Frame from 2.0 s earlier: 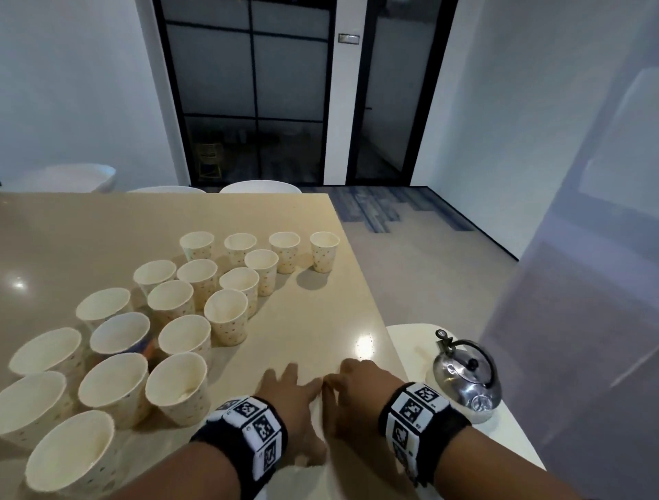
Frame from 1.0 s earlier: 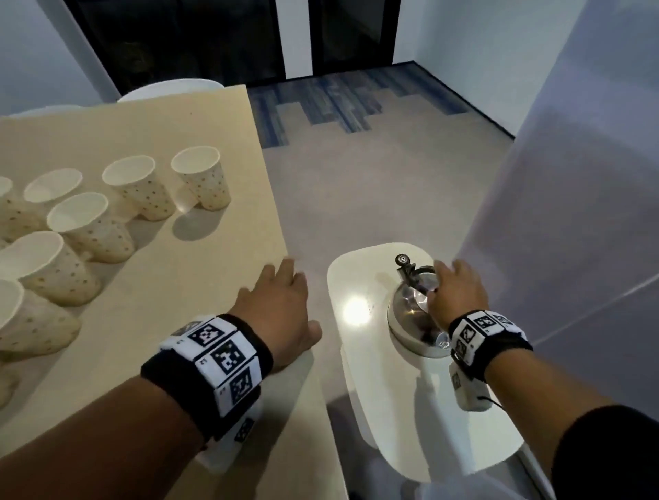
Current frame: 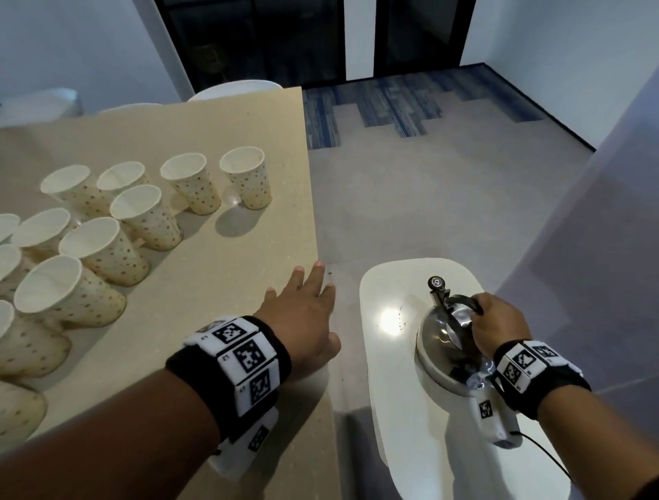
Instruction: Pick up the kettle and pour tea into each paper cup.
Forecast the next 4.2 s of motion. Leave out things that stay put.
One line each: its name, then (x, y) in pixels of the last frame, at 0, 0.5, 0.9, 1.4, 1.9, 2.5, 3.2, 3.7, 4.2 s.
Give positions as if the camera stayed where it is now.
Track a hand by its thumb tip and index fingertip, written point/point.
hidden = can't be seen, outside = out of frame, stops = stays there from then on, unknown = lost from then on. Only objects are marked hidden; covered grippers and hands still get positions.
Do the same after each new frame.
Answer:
stainless steel kettle with black handle: (454, 343) (419, 310) (311, 219) (263, 159) (271, 161) (273, 147) (185, 97) (170, 130) (162, 124)
left hand: (333, 331)/(332, 281) (276, 325)/(275, 274) (221, 257)/(217, 223) (215, 222)/(215, 183) (229, 221)/(229, 176) (238, 221)/(235, 180) (131, 174)/(121, 155) (158, 207)/(158, 166) (161, 206)/(165, 185)
right hand: (481, 314)/(470, 312) (445, 252)/(423, 254) (342, 113)/(323, 130) (262, 61)/(249, 74) (256, 76)/(244, 86) (251, 63)/(236, 73) outside (132, 22)/(128, 31) (119, 17)/(119, 29)

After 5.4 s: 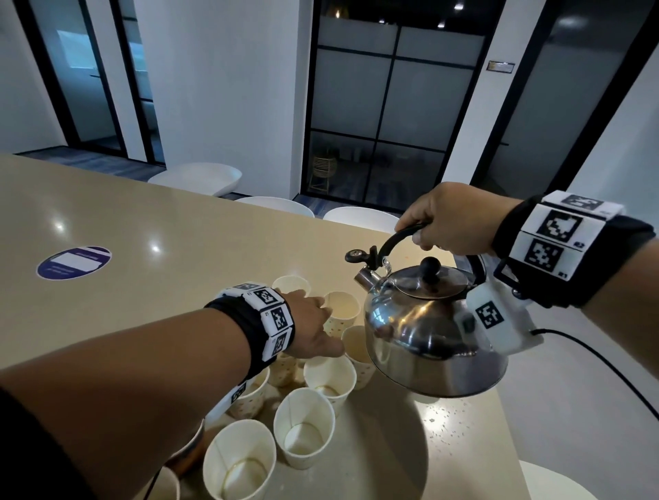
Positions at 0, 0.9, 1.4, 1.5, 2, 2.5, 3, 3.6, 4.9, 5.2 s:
stainless steel kettle with black handle: (430, 324) (430, 326) (391, 292) (379, 292) (359, 297) (363, 302) (344, 292) (317, 332) (326, 333) (363, 348)
left hand: (345, 348)/(328, 311) (341, 349)/(329, 315) (304, 321)/(286, 286) (299, 322)/(283, 286) (293, 321)/(275, 301) (292, 326)/(275, 306) (234, 299)/(243, 279) (188, 331)/(210, 322) (206, 326)/(214, 320) (233, 368)/(249, 354)
right hand: (414, 235)/(394, 229) (412, 237)/(391, 232) (385, 201)/(366, 198) (371, 201)/(353, 200) (339, 212)/(324, 212) (342, 217)/(326, 214) (340, 206)/(321, 200) (292, 228)/(272, 226) (317, 223)/(296, 212) (342, 232)/(320, 226)

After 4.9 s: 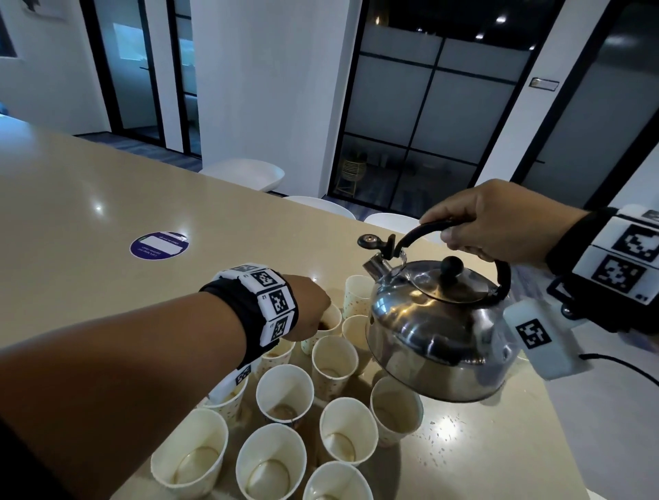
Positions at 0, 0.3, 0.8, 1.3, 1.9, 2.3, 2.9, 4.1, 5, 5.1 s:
stainless steel kettle with black handle: (443, 329) (479, 344) (491, 368) (494, 371) (508, 366) (559, 409) (562, 429) (568, 374) (570, 396) (570, 396)
left hand: (309, 313)/(309, 309) (327, 352)/(335, 342) (331, 370)/(345, 346) (329, 364)/(343, 348) (357, 361)/(369, 345) (371, 384)/(388, 370) (373, 384)/(390, 366) (408, 353)/(418, 337) (398, 367)/(410, 356) (398, 368)/(410, 356)
right hand: (440, 234)/(419, 223) (464, 244)/(441, 237) (465, 262)/(440, 256) (469, 265)/(442, 259) (513, 263)/(487, 251) (538, 298)/(506, 287) (530, 310)/(494, 300) (561, 279)/(532, 267) (538, 299)/(509, 289) (539, 299)/(510, 289)

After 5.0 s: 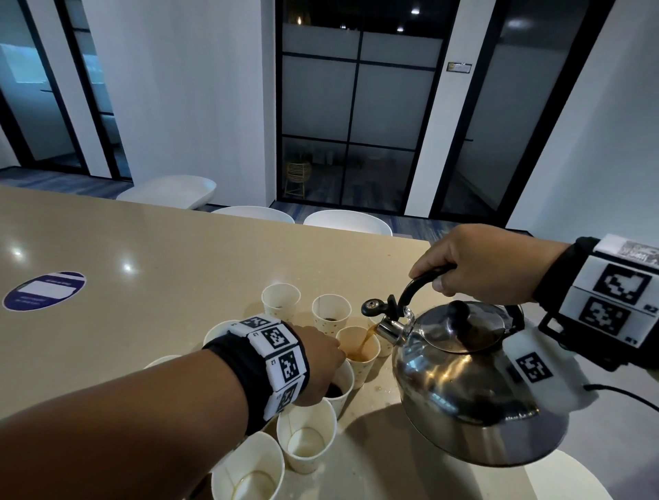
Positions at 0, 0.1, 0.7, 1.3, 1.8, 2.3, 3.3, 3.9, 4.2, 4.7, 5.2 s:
stainless steel kettle with black handle: (472, 378) (472, 378) (471, 381) (444, 448) outside outside outside (355, 441) (317, 446) (309, 453) (313, 455)
left hand: (314, 380)/(332, 363) (314, 381)/(332, 363) (313, 383)/(333, 363) (256, 443)/(282, 414) outside/(287, 450) outside/(285, 454) (269, 495)/(279, 430) (182, 416)/(202, 390) (175, 419)/(200, 394) (181, 425)/(207, 404) (179, 424)/(213, 401)
right hand: (432, 281)/(405, 275) (433, 280)/(406, 274) (432, 282)/(405, 278) (429, 311)/(392, 299) (390, 380)/(354, 369) (397, 369)/(359, 362) (408, 375)/(368, 364) (324, 281)/(295, 270) (285, 291)/(257, 285) (281, 304)/(253, 296) (282, 305)/(254, 300)

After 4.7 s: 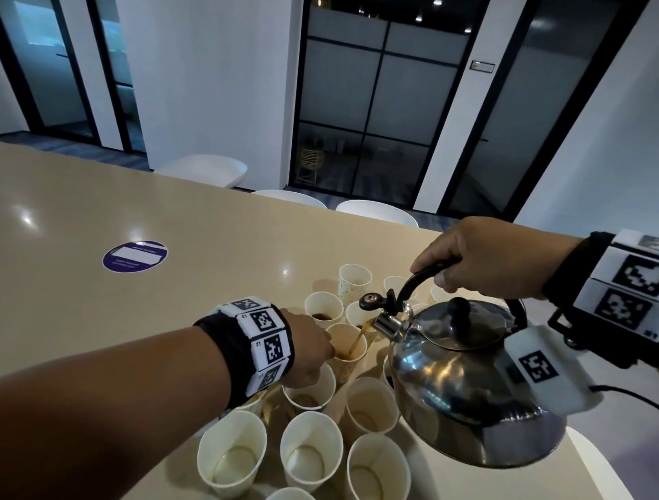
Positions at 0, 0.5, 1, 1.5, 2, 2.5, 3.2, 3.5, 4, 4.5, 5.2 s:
stainless steel kettle with black handle: (468, 378) (473, 379) (435, 345) (384, 353) (377, 357) (385, 359) (353, 378) (346, 422) (351, 429) (352, 434) (374, 495)
left hand: (314, 368)/(321, 356) (314, 367)/(327, 354) (280, 317)/(299, 291) (241, 346)/(264, 325) (235, 347)/(262, 326) (231, 347)/(259, 330) (193, 382)/(232, 359) (185, 394)/(224, 375) (183, 393)/(222, 373) (183, 392)/(226, 369) (174, 478)/(222, 443)
right hand: (435, 275)/(407, 268) (436, 276)/(408, 271) (427, 239)/(402, 230) (354, 242)/(330, 237) (343, 252)/(320, 249) (349, 257)/(326, 254) (333, 259)/(300, 250) (305, 283)/(272, 278) (296, 293)/(267, 289) (302, 301)/(272, 297) (310, 337)/(264, 333)

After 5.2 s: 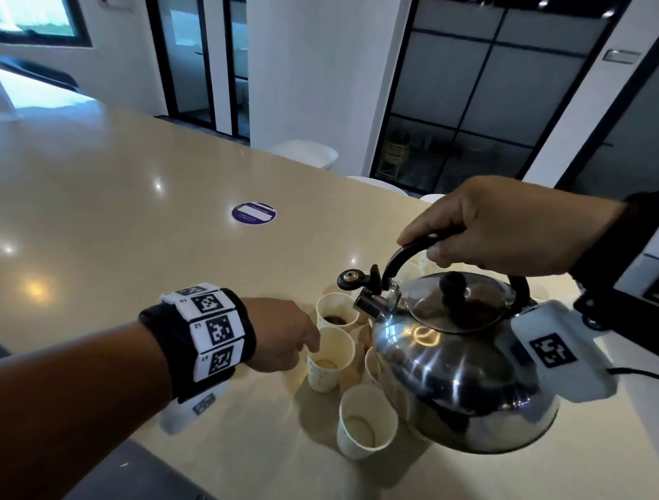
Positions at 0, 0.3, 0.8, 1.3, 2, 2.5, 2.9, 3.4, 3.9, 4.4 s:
stainless steel kettle with black handle: (458, 358) (467, 372) (469, 371) (474, 374) (542, 349) (529, 354) (529, 352) (536, 356) (563, 354) (629, 406)
left hand: (298, 346)/(326, 340) (299, 353)/(322, 346) (293, 353)/(305, 351) (296, 352)/(316, 347) (358, 329)/(376, 323) (357, 334)/(375, 326) (355, 333)/(374, 326) (356, 334)/(375, 326) (392, 333)/(401, 320) (401, 357)/(420, 359)
right hand: (424, 249)/(390, 242) (412, 268)/(380, 262) (411, 268)/(379, 264) (429, 267)/(397, 262) (512, 241)/(479, 231) (488, 251)/(460, 246) (489, 252)/(458, 248) (487, 258)/(457, 254) (557, 247)/(526, 232) (581, 293)/(539, 281)

